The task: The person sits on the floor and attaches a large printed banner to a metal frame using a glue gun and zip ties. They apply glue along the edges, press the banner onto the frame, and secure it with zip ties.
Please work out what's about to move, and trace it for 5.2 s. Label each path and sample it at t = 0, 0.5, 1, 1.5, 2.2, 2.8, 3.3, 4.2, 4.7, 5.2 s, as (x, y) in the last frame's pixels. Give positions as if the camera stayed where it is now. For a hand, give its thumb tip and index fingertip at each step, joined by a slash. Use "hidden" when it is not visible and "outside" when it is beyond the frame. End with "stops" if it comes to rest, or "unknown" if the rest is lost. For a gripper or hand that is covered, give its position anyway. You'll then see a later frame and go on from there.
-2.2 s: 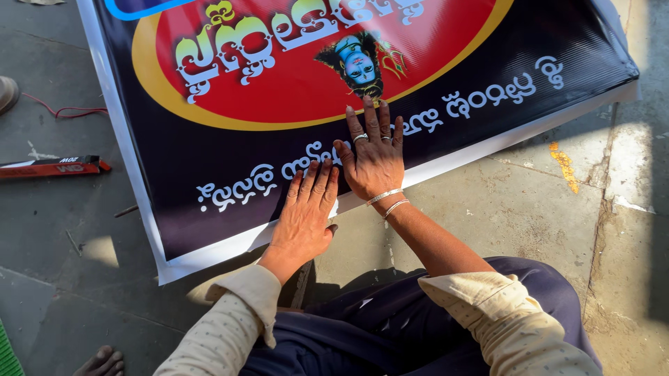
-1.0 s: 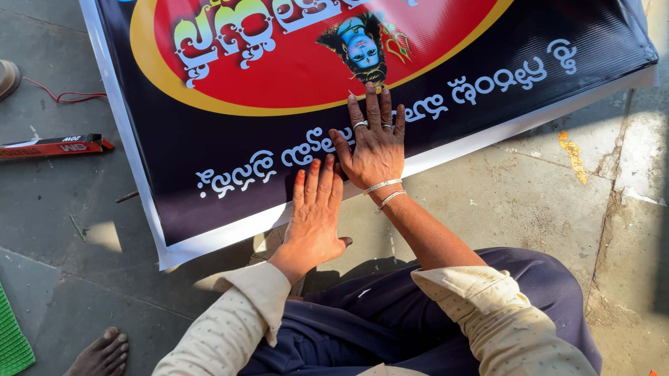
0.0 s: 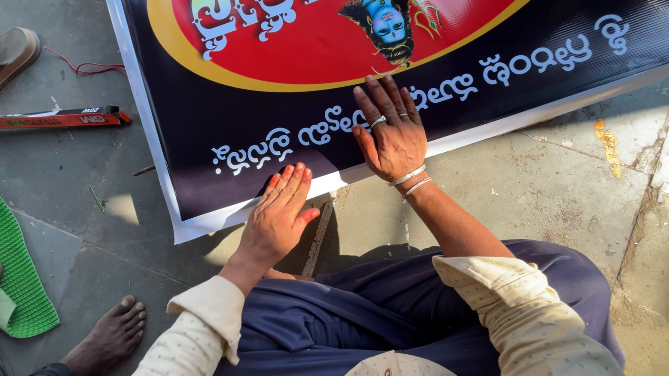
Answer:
small white glue bottle: hidden hidden hidden hidden (470, 165) (520, 149) (604, 310) hidden hidden hidden
left hand: (315, 211)/(306, 172) (326, 181)/(328, 153) (326, 183)/(327, 152) (408, 166)/(417, 153) (403, 150)/(401, 150) (401, 150)/(400, 150) (400, 165)/(402, 167) (408, 160)/(398, 158) (425, 155)/(407, 141) (424, 148)/(421, 110)
right hand: (352, 130)/(358, 90) (348, 181)/(329, 140) (411, 264)/(389, 219) unknown

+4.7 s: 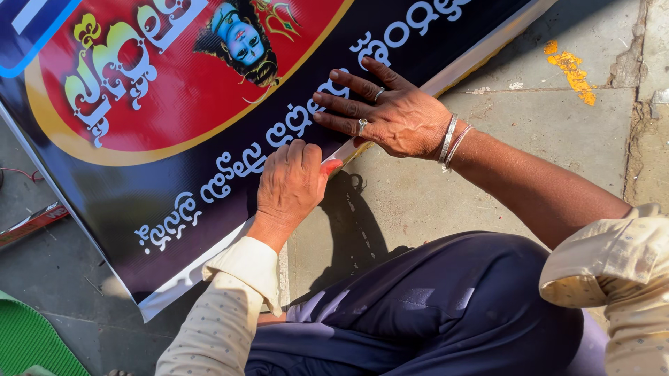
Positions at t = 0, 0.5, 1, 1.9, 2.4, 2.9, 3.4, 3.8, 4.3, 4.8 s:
large printed vinyl banner: (225, 104) (228, 108) (216, 116) (209, 118) (210, 118) (208, 115) (208, 122) (207, 123) (216, 124) (219, 119)
left hand: (339, 164)/(311, 157) (339, 154)/(312, 120) (338, 155)/(318, 119) (339, 151)/(322, 119) (337, 151)/(322, 120) (338, 150)/(322, 120) (337, 149)/(323, 120) (336, 150)/(321, 119) (342, 159)/(319, 119) (335, 164)/(314, 123)
right hand: (352, 141)/(317, 115) (352, 137)/(312, 121) (356, 138)/(319, 108) (359, 140)/(323, 99) (357, 141)/(324, 103) (358, 139)/(324, 105) (362, 136)/(324, 107) (362, 129)/(323, 106) (367, 154)/(326, 101) (365, 144)/(324, 98)

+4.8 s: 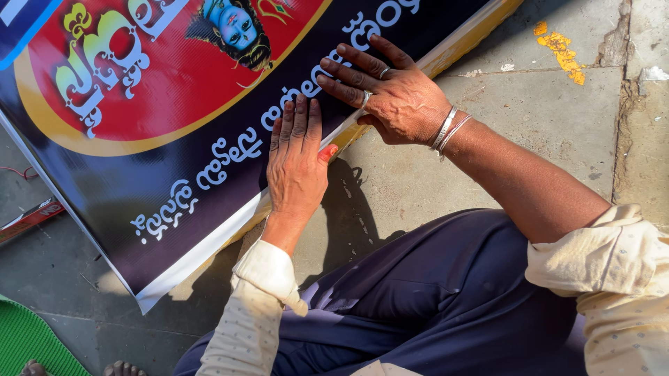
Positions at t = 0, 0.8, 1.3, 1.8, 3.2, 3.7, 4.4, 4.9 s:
large printed vinyl banner: (214, 94) (209, 94) (193, 79) (168, 21) outside outside (173, 0) outside
left hand: (331, 146)/(309, 105) (339, 140)/(299, 98) (310, 174)/(275, 128) (134, 238)/(100, 249) (188, 362)/(179, 337) (109, 184)/(83, 182) (102, 195)/(101, 208) (102, 207)/(90, 220)
right hand: (361, 126)/(319, 77) (354, 121)/(318, 77) (355, 124)/(321, 73) (354, 120)/(322, 68) (589, 285)/(638, 255) (583, 226)/(627, 202) (559, 192)/(611, 156) (512, 185)/(538, 173)

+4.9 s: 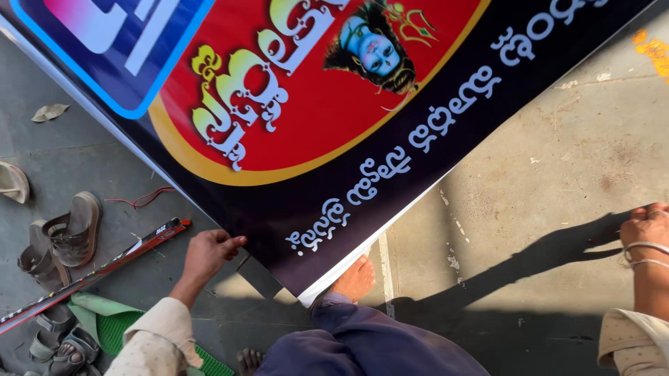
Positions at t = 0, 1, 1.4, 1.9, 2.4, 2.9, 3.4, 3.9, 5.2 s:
large printed vinyl banner: (282, 73) outside outside outside outside outside outside outside outside
left hand: (250, 234)/(238, 245) outside outside (47, 172)/(50, 151) (68, 126)/(67, 82) (79, 93)/(88, 82) (91, 108)/(100, 103) (117, 116)/(108, 105) (106, 102)/(106, 108)
right hand: (621, 190)/(644, 177) (257, 272)/(271, 252) (116, 190)/(144, 168) (154, 214)/(155, 170) (132, 165)/(108, 143) (125, 157)/(121, 138) (146, 175)/(141, 158) (135, 163)/(140, 161) (137, 158)/(137, 161)

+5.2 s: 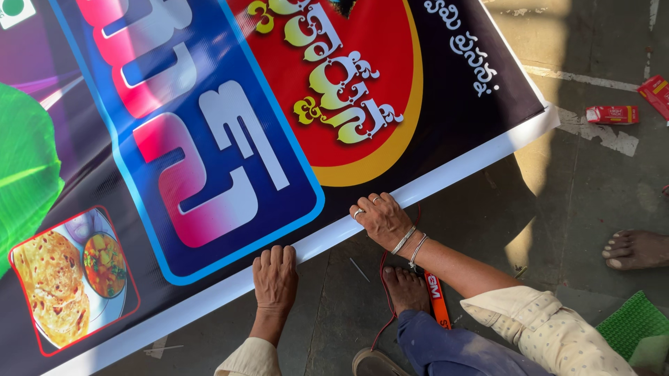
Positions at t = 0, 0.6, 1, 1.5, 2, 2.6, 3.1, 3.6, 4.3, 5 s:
large printed vinyl banner: (209, 115) (200, 136) (195, 136) (202, 145) (215, 153) (228, 158) (230, 157) (232, 163) (217, 173) (230, 176)
small white glue bottle: hidden hidden hidden hidden hidden hidden hidden hidden (347, 222) (385, 197)
thin red wire: (389, 298) (389, 298) (389, 298) (389, 298) (389, 298) (388, 252) (383, 269) stops
left hand: (280, 259)/(287, 258) (280, 267)/(280, 256) (273, 276)/(273, 257) (267, 249)/(265, 257) (265, 238)/(265, 249) (264, 240)/(264, 250) (285, 250)/(265, 260) (281, 244)/(266, 259) (267, 232)/(268, 236) (265, 233)/(265, 237)
right hand: (353, 206)/(356, 211) (365, 218)/(354, 211) (364, 219)/(359, 214) (356, 206)/(361, 208) (390, 366)/(342, 344) (402, 205)/(424, 187) (386, 233)/(401, 213) outside/(400, 369) (343, 234)/(344, 217) (376, 204)/(381, 192)

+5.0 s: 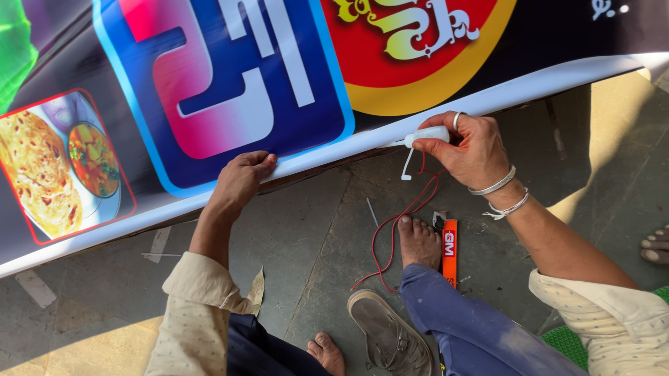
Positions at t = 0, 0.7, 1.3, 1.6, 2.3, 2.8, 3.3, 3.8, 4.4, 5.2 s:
large printed vinyl banner: (240, 78) (239, 70) (243, 75) (250, 70) (275, 56) (258, 54) (224, 34) (222, 36) (244, 60) (255, 55)
small white glue bottle: (428, 137) (455, 132) (482, 120) (555, 102) (654, 81) outside outside hidden hidden hidden
left hand: (275, 155)/(274, 160) (268, 157)/(268, 160) (268, 158)/(271, 163) (266, 159)/(269, 162) (293, 192)/(261, 195) (282, 184)/(268, 185) (286, 177)/(289, 181) (288, 173)/(290, 174) (286, 177)/(287, 182) (367, 159)/(363, 158)
right hand: (415, 144)/(423, 130) (443, 138)/(448, 125) (469, 124)/(478, 112) (542, 105)/(554, 95) (642, 83)/(651, 75) outside outside outside (461, 117)/(454, 118) (462, 118)/(453, 124)

